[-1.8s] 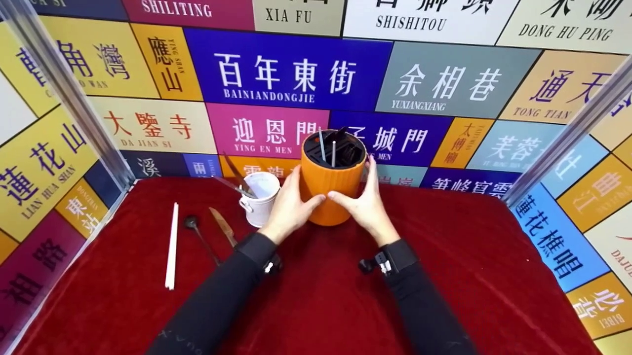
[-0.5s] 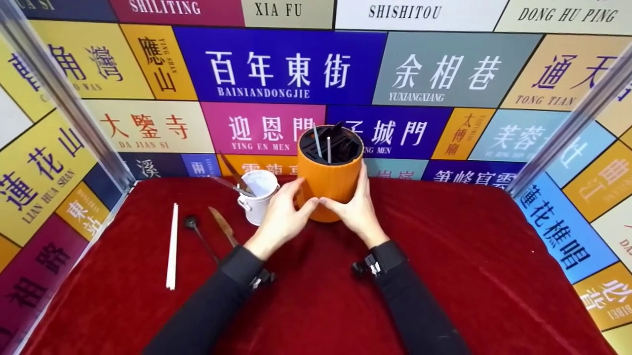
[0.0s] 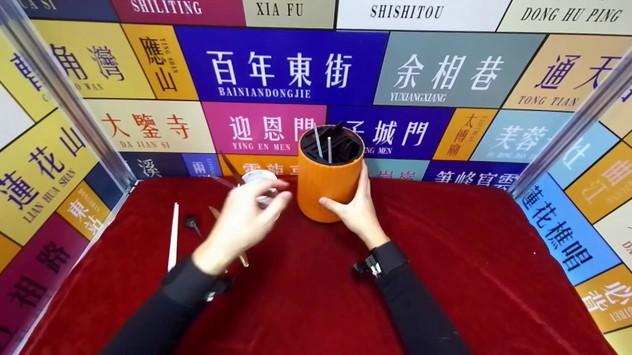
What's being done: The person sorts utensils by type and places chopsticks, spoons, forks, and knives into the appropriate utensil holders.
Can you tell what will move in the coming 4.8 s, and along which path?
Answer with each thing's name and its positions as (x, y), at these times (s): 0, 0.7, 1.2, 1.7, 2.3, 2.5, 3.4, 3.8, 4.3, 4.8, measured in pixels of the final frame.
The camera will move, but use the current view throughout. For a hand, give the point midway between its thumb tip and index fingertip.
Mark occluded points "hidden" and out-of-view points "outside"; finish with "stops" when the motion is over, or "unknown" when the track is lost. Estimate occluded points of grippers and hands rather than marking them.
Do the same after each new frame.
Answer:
black metal spoon: (199, 234) (199, 234) (199, 234) (208, 246) (198, 226) (188, 204) (234, 96) (286, 102) (297, 114) (304, 135)
left hand: (295, 186) (207, 207) (207, 230) (208, 228) (200, 209) (189, 187) (238, 80) (290, 87) (303, 97) (313, 118)

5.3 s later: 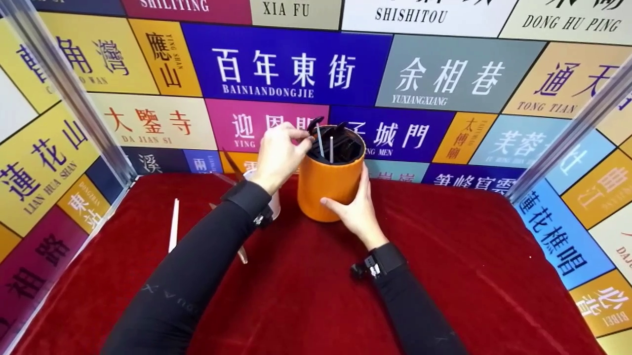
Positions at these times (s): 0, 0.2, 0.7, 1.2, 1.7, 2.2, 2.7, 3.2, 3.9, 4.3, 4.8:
pale pink chopstick: (173, 234) (173, 234) (173, 234) (173, 234) (173, 234) (173, 234) (173, 234) (173, 234) (171, 240) (168, 242) (165, 185)
left hand: (318, 133) (316, 137) (314, 138) (311, 140) (309, 142) (284, 140) (222, 153) (192, 224) (179, 236) (176, 235) (171, 181)

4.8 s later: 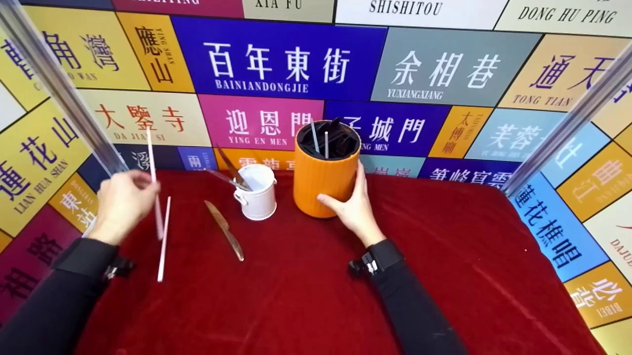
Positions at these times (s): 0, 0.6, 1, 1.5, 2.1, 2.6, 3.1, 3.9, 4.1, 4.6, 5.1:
pale pink chopstick: (154, 182) (179, 112) (233, 101) (285, 101) (312, 129) (320, 149) (326, 145) stops
left hand: (164, 178) (196, 115) (250, 107) (302, 108) (323, 128) (327, 142) (325, 145) (280, 144) (251, 147) (193, 197) (185, 228)

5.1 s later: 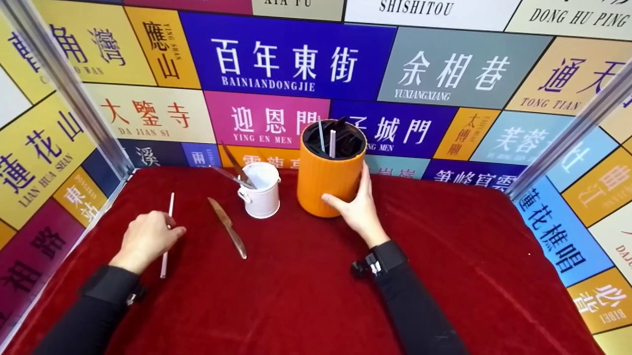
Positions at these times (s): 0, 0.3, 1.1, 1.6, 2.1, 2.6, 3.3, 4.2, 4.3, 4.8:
pale pink chopstick: (168, 236) (165, 237) (168, 236) (175, 206) (183, 159) (206, 132) (249, 111) (300, 97) (304, 99) (321, 129)
left hand: (188, 225) (189, 230) (177, 227) (184, 199) (191, 156) (216, 135) (263, 118) (316, 106) (319, 108) (330, 130)

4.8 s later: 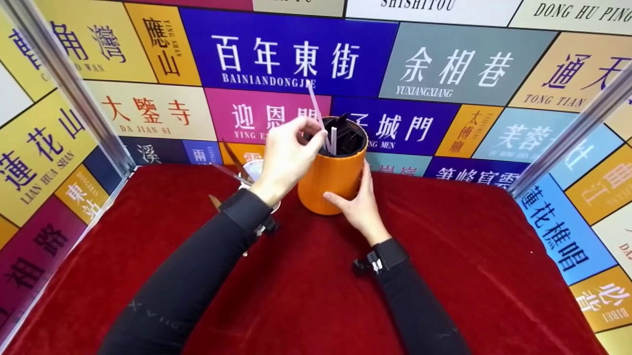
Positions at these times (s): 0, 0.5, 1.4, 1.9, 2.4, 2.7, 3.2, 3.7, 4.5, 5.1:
pale pink chopstick: (322, 126) (326, 140) stops
copper table knife: (215, 202) (215, 202) (215, 202) (215, 202) (215, 202) (215, 202) (215, 202) (215, 202) (230, 224) (230, 224)
left hand: (331, 127) (333, 138) (327, 148) (322, 158) (282, 169) (260, 188) (243, 217) (242, 224) stops
right hand: (351, 170) (351, 170) (352, 170) (351, 169) (351, 171) (352, 169) (367, 154) (290, 182) (275, 189) (276, 185)

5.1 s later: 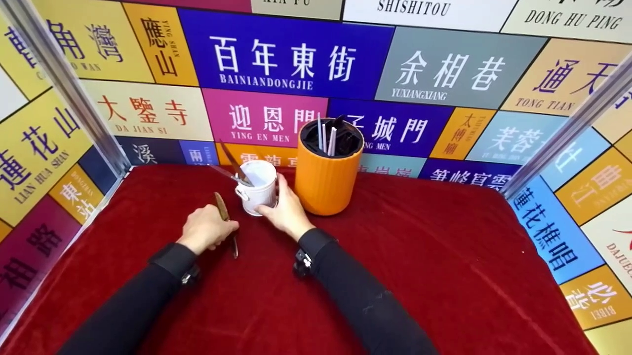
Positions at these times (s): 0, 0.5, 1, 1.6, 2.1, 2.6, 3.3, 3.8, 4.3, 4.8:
copper table knife: (228, 224) (227, 226) (217, 202) (194, 144) (181, 106) (234, 119) (261, 142) (269, 160) (271, 166) (272, 167)
left hand: (237, 227) (235, 227) (228, 205) (208, 151) (196, 118) (246, 128) (269, 149) (273, 164) (275, 168) (278, 172)

